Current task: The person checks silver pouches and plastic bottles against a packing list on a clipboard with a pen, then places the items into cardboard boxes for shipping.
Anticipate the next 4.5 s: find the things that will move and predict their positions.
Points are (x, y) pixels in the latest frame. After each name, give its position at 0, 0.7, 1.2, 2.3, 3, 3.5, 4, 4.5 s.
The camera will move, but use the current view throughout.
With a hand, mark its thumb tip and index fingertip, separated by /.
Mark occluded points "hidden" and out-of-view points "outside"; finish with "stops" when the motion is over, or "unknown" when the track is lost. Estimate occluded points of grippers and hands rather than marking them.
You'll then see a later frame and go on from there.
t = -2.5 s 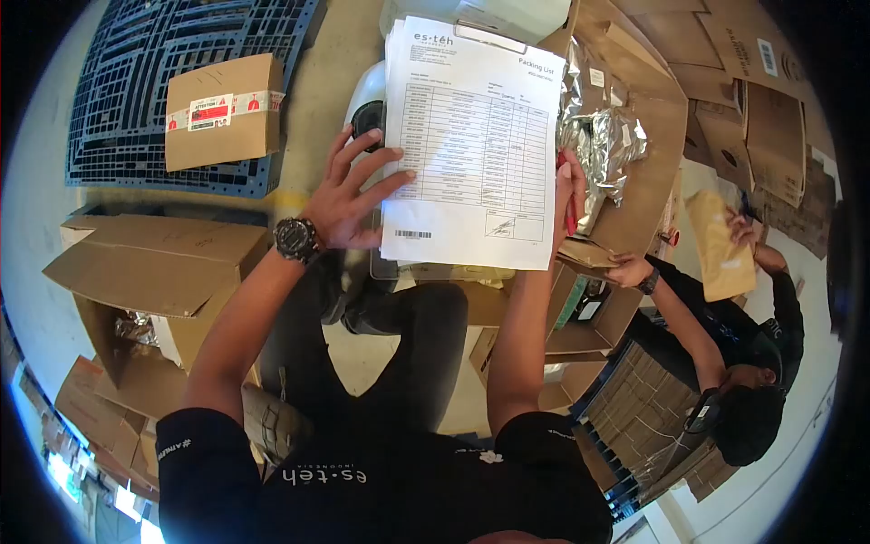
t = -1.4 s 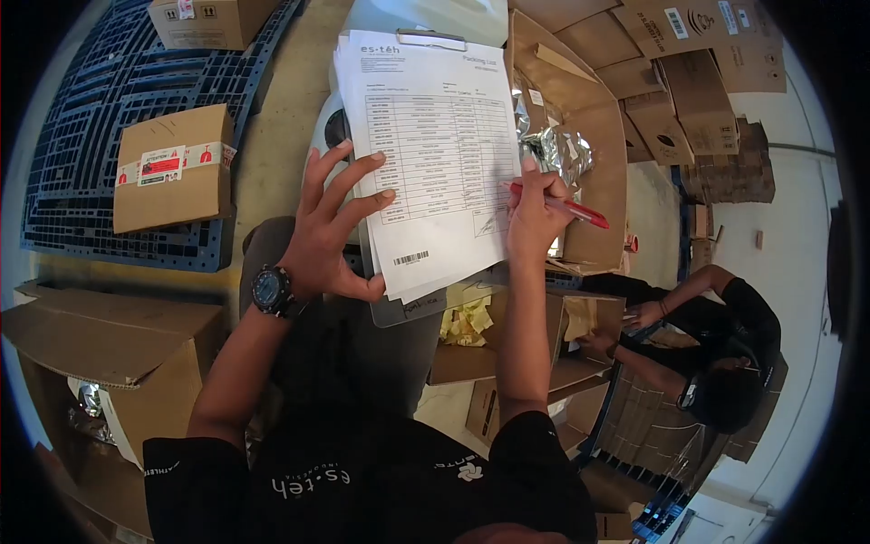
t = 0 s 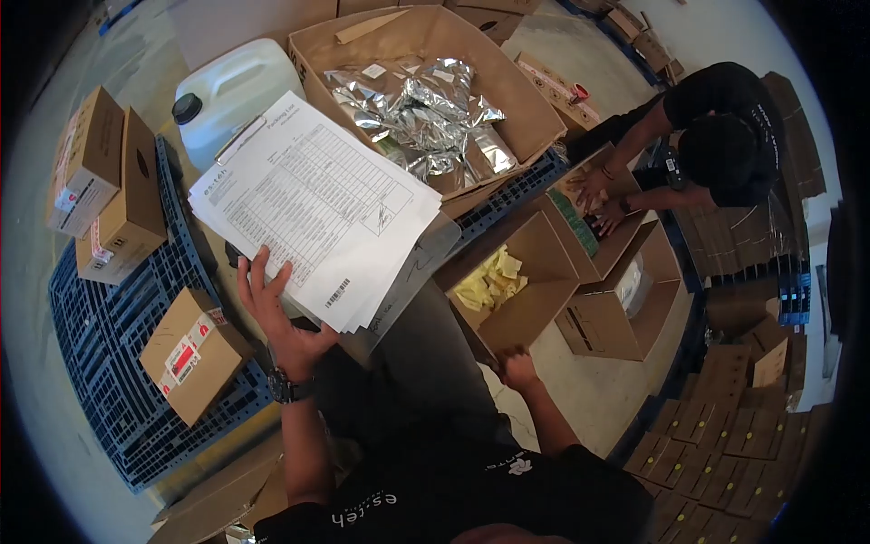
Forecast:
clipboard with packing list: (324, 218) (330, 211) (362, 185) (318, 185) (309, 186) (299, 192) (293, 185) (289, 185)
red pen: hidden hidden (521, 174) (287, 257) (280, 260) (280, 245) (276, 240) (273, 242)
open cardboard box of yellow paper scraps: (510, 288) (552, 380) stops
clear pack of white straws: hidden hidden hidden (338, 108) (338, 108) (338, 108) (351, 132) (360, 150)
left hand: (338, 308)/(287, 266) (338, 299)/(291, 258) (339, 279)/(284, 234) (251, 246)/(295, 235) (244, 250)/(292, 248) (261, 241)/(290, 243) (251, 227)/(290, 244) (239, 232)/(286, 242)
right hand: (489, 367)/(497, 357) (540, 392)/(547, 392) (506, 204)/(521, 223) (429, 17)/(436, 15) (352, 76)/(358, 70) (347, 82)/(369, 85) (330, 105)/(340, 101) (311, 103)/(323, 97)

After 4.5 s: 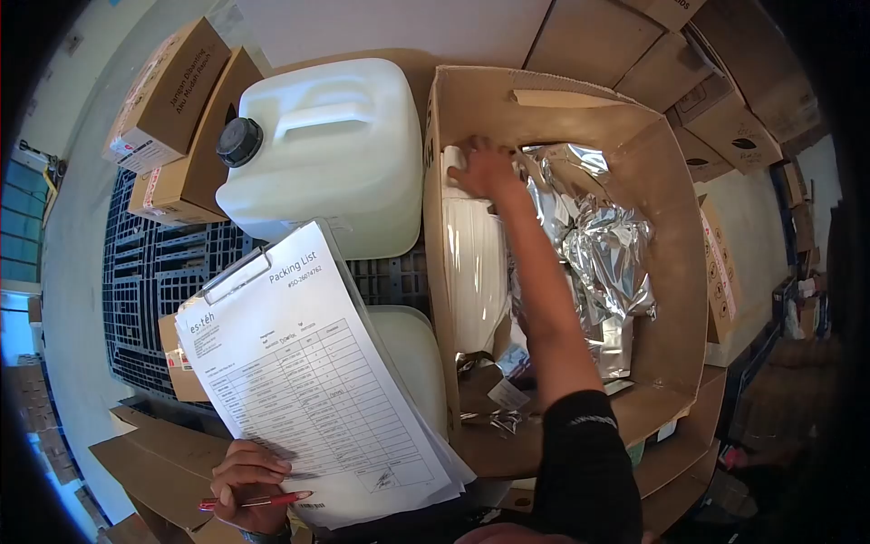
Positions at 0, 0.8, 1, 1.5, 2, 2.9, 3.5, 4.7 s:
clipboard with packing list: (315, 386) (307, 378) (304, 371) (296, 371) (289, 391) (285, 391) (290, 400) (311, 395)
red pen: (257, 499) (255, 495) (254, 491) (255, 493) (266, 478) (247, 471) (241, 481) (253, 485)
clear pack of white straws: (476, 256) (481, 267) (486, 270) (500, 258) (467, 270) stops
large silver foil pouch: hidden hidden hidden hidden (568, 176) (530, 185) (583, 307) (599, 280)
left hand: (219, 488)/(277, 479) (219, 482)/(279, 472) (217, 482)/(274, 474) (243, 494)/(272, 472) (251, 472)/(250, 450) (242, 467)/(249, 450) (219, 472)/(255, 459) (212, 483)/(255, 466)
right hand: (445, 164)/(467, 156) (433, 179)/(444, 148) (435, 187)/(440, 154) (512, 188)/(507, 152) (605, 192)/(617, 209) (586, 208)/(583, 214) (588, 262)/(591, 263) (611, 299)/(631, 291)

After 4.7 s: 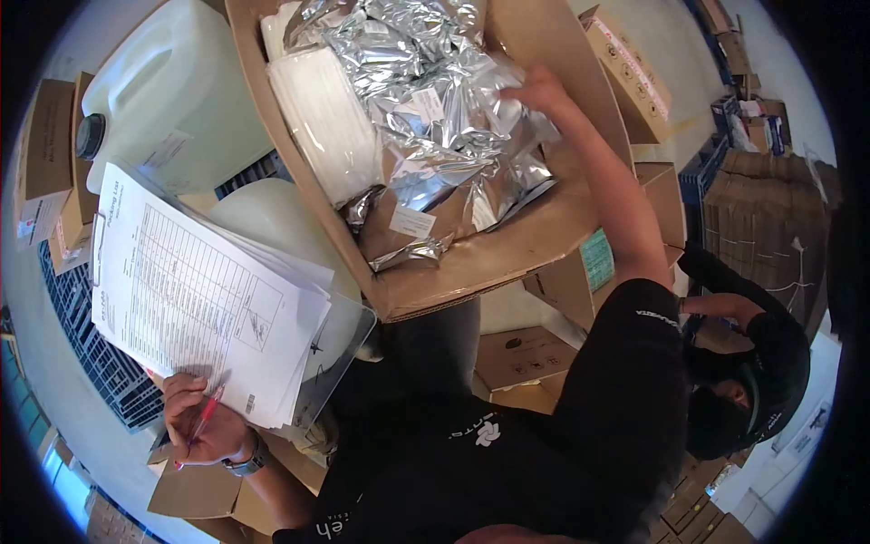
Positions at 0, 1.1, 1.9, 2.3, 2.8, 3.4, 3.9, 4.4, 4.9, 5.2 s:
clipboard with packing list: (211, 302) (207, 310) (186, 333) (178, 295) (208, 314) (219, 314) (243, 281) (229, 319) (218, 350) (266, 518)
red pen: (203, 419) (200, 421) hidden hidden hidden hidden hidden hidden (200, 425) (328, 524)
black pouch with white label: hidden hidden hidden hidden hidden (672, 230) (643, 238) (644, 254) (645, 274) (645, 274)
large silver foil pouch: (483, 88) (483, 51) (473, 55) (444, 20) (466, 7) stops
left hand: (171, 435)/(195, 397) (174, 439)/(191, 399) (162, 440)/(177, 391) (177, 419)/(202, 358) (177, 365)/(211, 316) (217, 332)/(249, 291) (236, 327)/(261, 290) unknown
right hand: (498, 98)/(523, 89) (495, 112)/(493, 106) (476, 83)/(478, 82) (462, 73)/(467, 72) (511, 112)/(516, 94) (659, 270)/(642, 248) (642, 231)/(650, 248) unknown

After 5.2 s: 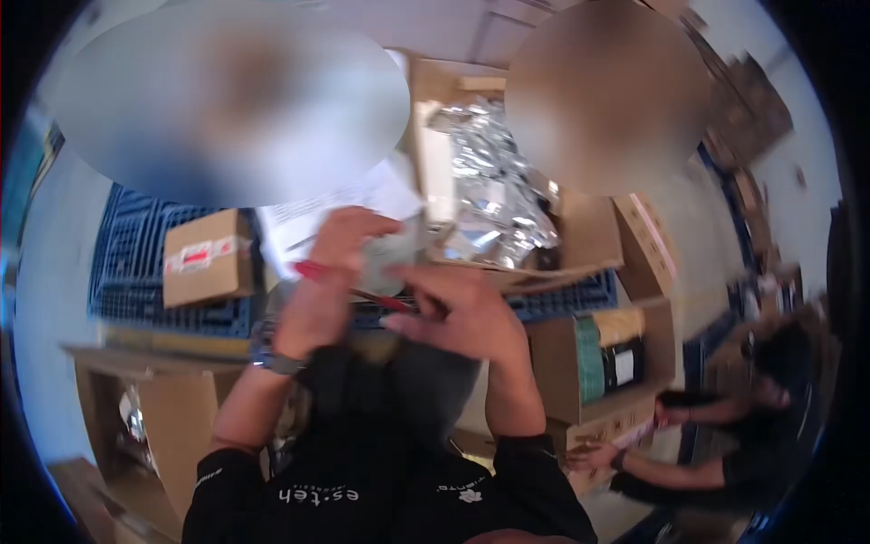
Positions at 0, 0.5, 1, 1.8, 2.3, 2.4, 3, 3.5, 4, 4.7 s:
clipboard with packing list: (333, 218) (328, 205) (324, 217) (319, 238) (339, 244) (334, 242) (318, 237) (314, 232) (321, 235) (324, 241)
red pen: (347, 286) (348, 354) (438, 313) (405, 240) (417, 249) (421, 244) (410, 192) (416, 196) (432, 193) (428, 201)
left hand: (359, 259)/(385, 234) (324, 256)/(318, 213) (320, 284)/(312, 229) (324, 311)/(314, 250) (307, 287)/(294, 221) (305, 289)/(290, 218) (311, 295)/(288, 222) (310, 304)/(289, 223) stops
right hand: (417, 308)/(411, 286) (320, 370)/(318, 363) (407, 306)/(400, 298) (383, 229)/(388, 206) (398, 234)/(403, 211) (399, 230)/(404, 207) (377, 185)/(377, 190) (388, 182)/(386, 193) (421, 172)/(403, 184) (414, 180)/(398, 191)

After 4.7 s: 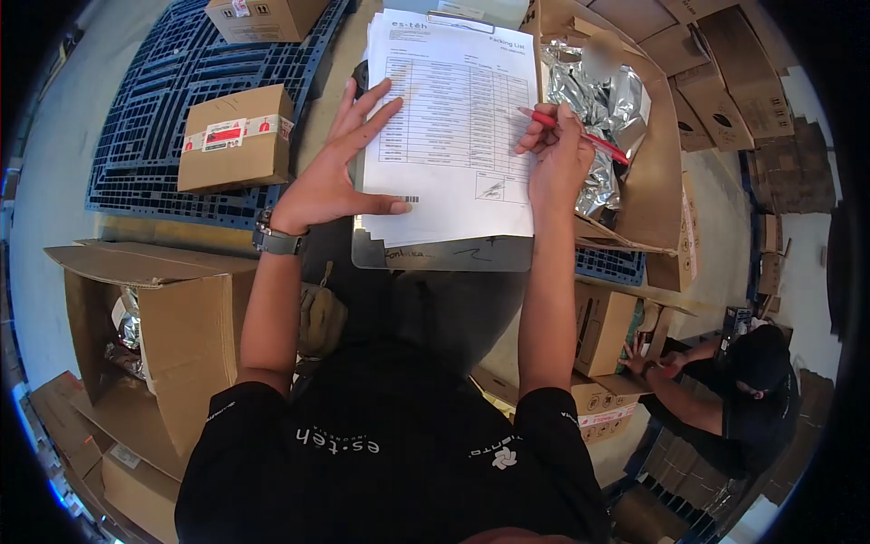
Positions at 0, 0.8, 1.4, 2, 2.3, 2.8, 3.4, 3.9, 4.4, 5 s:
clipboard with packing list: (449, 139) (449, 138) (449, 137) (450, 139) (447, 139) (450, 141) (455, 144) (471, 152) (470, 152) (477, 150)
red pen: (574, 135) (575, 136) (577, 130) (570, 108) (563, 106) (558, 106) (574, 115) (599, 142) (652, 254) (662, 211)
large open cardboard box of silver pouches: (605, 125) (605, 125) (605, 125) (605, 125) (605, 125) (605, 125) (605, 125) (605, 125) (605, 125) (597, 164)
right hand: (567, 108)/(539, 111) (565, 109)/(539, 113) (562, 104)/(541, 106) (533, 73)/(529, 103) (526, 73)/(523, 106) (528, 74)/(526, 107) (581, 86)/(534, 99) (614, 121)/(574, 112) (667, 239)/(676, 243) (659, 212)/(656, 212)

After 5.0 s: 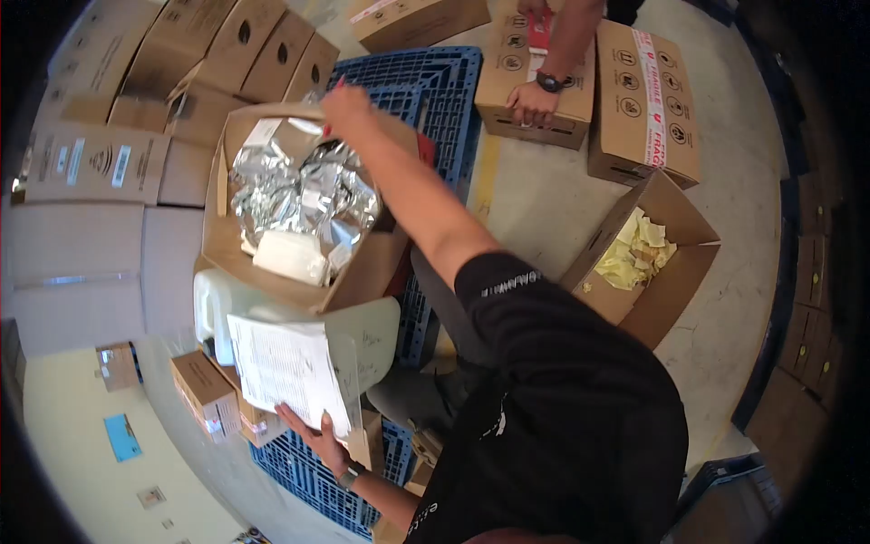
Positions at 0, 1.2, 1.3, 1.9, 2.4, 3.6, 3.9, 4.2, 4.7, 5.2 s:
clipboard with packing list: (292, 370) (286, 392) (284, 387) (302, 370) (297, 369) (295, 373) (291, 373) (291, 372) (286, 374) (283, 357)
red pen: (334, 106) (357, 92) (360, 92) (369, 36) (386, 28) (350, 233) (338, 254) (332, 254) (340, 257) (348, 259)
large open cardboard box of silver pouches: (310, 204) (340, 178) (325, 178) (308, 182) (327, 184) (279, 223) (280, 206) (282, 206) (285, 212) (278, 219)
left hand: (328, 414)/(282, 403) (277, 434)/(278, 418) (281, 423)/(282, 409) (301, 412)/(284, 411) (298, 409)/(283, 409) (295, 415)/(279, 410) (297, 415)/(281, 410) (297, 415)/(279, 410) (298, 413)/(281, 409) (284, 395)/(266, 393)
right hand: (336, 112)/(340, 111) (355, 90)/(358, 84) (358, 94)/(358, 87) (362, 44)/(362, 42) (369, 40)/(381, 31) (337, 231)/(340, 230) (324, 251)/(328, 247) (318, 254)/(324, 250) (326, 260)/(334, 256) (331, 260)/(335, 256)

